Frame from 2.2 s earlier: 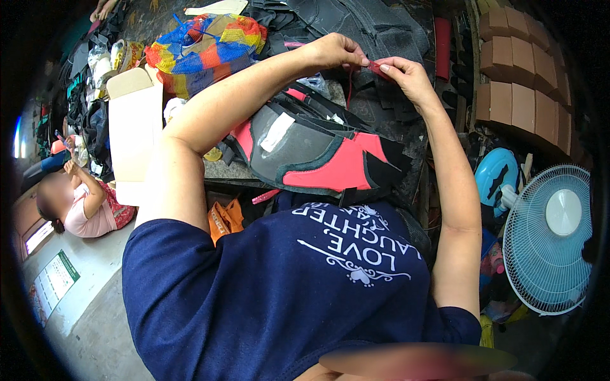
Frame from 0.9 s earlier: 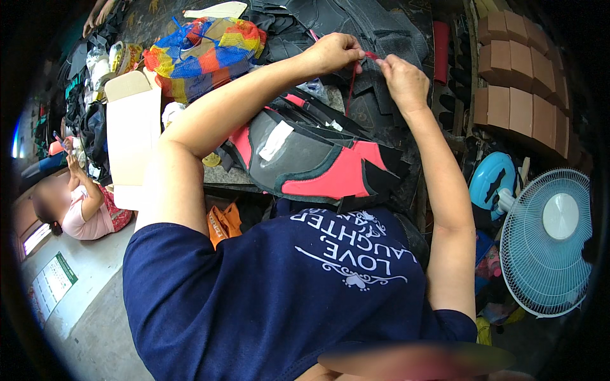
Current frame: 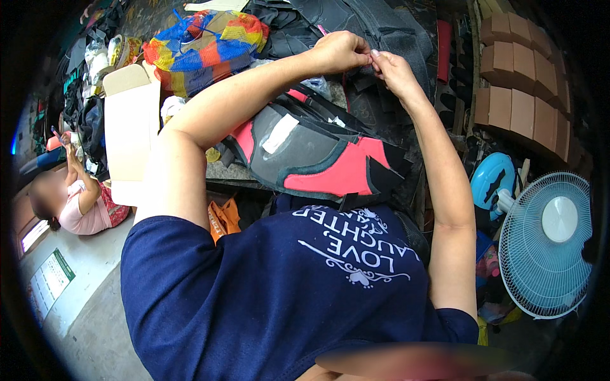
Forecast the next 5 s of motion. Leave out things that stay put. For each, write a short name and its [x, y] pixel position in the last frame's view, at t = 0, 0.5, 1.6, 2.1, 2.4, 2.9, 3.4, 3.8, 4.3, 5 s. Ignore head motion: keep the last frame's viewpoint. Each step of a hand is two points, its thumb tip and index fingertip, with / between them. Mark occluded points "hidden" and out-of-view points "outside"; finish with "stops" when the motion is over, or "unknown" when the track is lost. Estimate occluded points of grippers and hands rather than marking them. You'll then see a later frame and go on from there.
left hand: [368, 59]/[364, 53] [366, 49]/[371, 52] [367, 57]/[366, 62] [370, 65]/[368, 61] [371, 57]/[367, 58] [369, 60]/[364, 61] [370, 60]/[369, 51] [371, 57]/[371, 64] stops
right hand: [371, 49]/[372, 68] [374, 55]/[373, 43] [373, 61]/[374, 57] [377, 59]/[377, 62] [372, 60]/[382, 45] [373, 60]/[372, 51] [373, 59]/[369, 59] [372, 64]/[371, 61] [371, 63]/[371, 60] [370, 65]/[373, 65]

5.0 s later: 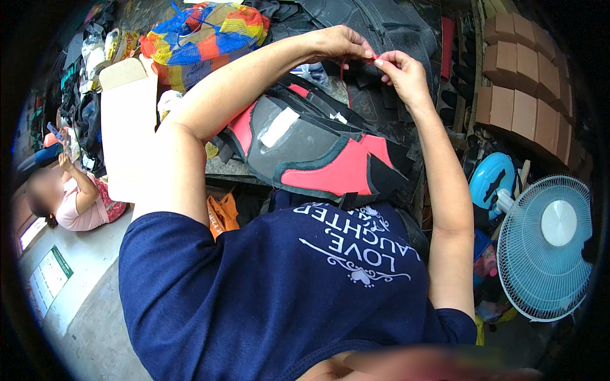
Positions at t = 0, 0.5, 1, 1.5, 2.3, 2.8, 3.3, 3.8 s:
pink tying string: [374, 58] [388, 65] [374, 39] [376, 58] [348, 39] [333, 40] [331, 50] [265, 44]
left hand: [372, 55]/[370, 60] [376, 67]/[375, 66] [364, 34]/[381, 24] [245, 151]/[236, 139] [252, 174]/[250, 168] [295, 177]/[297, 171] [236, 180]/[237, 183] [253, 157]/[245, 142]
right hand: [374, 60]/[376, 60] [405, 64]/[410, 65] [404, 57]/[406, 30] [384, 32]/[365, 37] [358, 17]/[342, 22] [338, 16]/[322, 23] [328, 19]/[316, 27] [270, 57]/[274, 65]

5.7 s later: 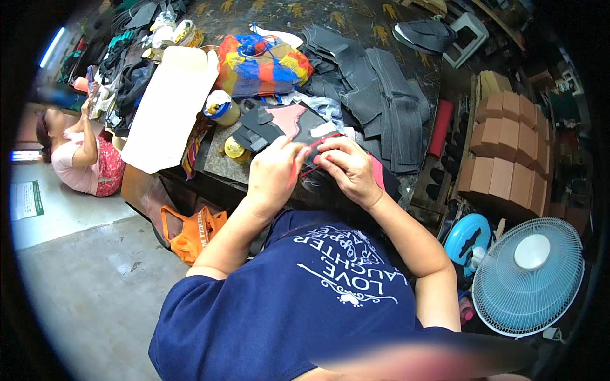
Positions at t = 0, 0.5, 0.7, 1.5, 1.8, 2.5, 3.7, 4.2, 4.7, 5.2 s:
pink tying string: [314, 146] [335, 154] [333, 152] [318, 153] [323, 152] [325, 156] [315, 143] [320, 152] [321, 158] [339, 152]
stack of black and red shoe uppers: [310, 141] [310, 141] [310, 141] [310, 141] [310, 141] [310, 141] [310, 141] [310, 141] [317, 154] [334, 143]
left hand: [315, 153]/[313, 145] [330, 173]/[330, 162] [325, 162]/[323, 157] [315, 154]/[317, 155] [308, 153]/[311, 152] [316, 161]/[322, 155] [311, 149]/[310, 147] [309, 152]/[306, 154] [296, 176]/[307, 187] [316, 185]/[313, 167]
right hand: [321, 163]/[322, 158] [336, 155]/[337, 155] [331, 150]/[334, 152] [327, 155]/[329, 148] [337, 152]/[338, 148] [331, 167]/[332, 162] [318, 145]/[319, 141] [330, 152]/[332, 146] [354, 140]/[347, 132] [383, 146]/[364, 146]

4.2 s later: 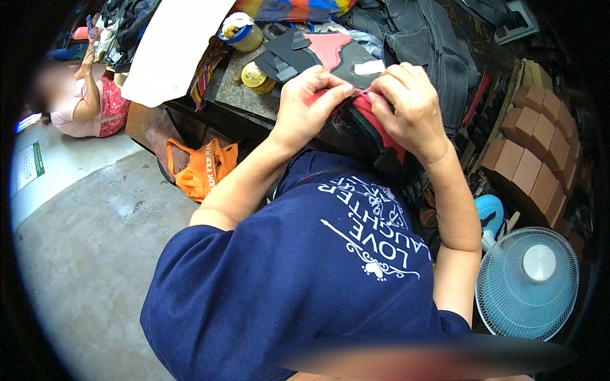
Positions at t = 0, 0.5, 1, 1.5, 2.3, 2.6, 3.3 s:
pink tying string: [359, 92] [354, 99] [377, 96] outside outside hidden hidden
stack of black and red shoe uppers: [343, 84] [352, 95] [372, 86] [455, 41] outside outside hidden
left hand: [348, 91]/[344, 92] [324, 114]/[332, 128] [348, 129]/[344, 106] [392, 25]/[382, 6] outside outside [442, 84]/[428, 47]
right hand: [375, 95]/[378, 89] [400, 87]/[389, 76] [429, 101]/[405, 95] [511, 77]/[464, 53] unknown

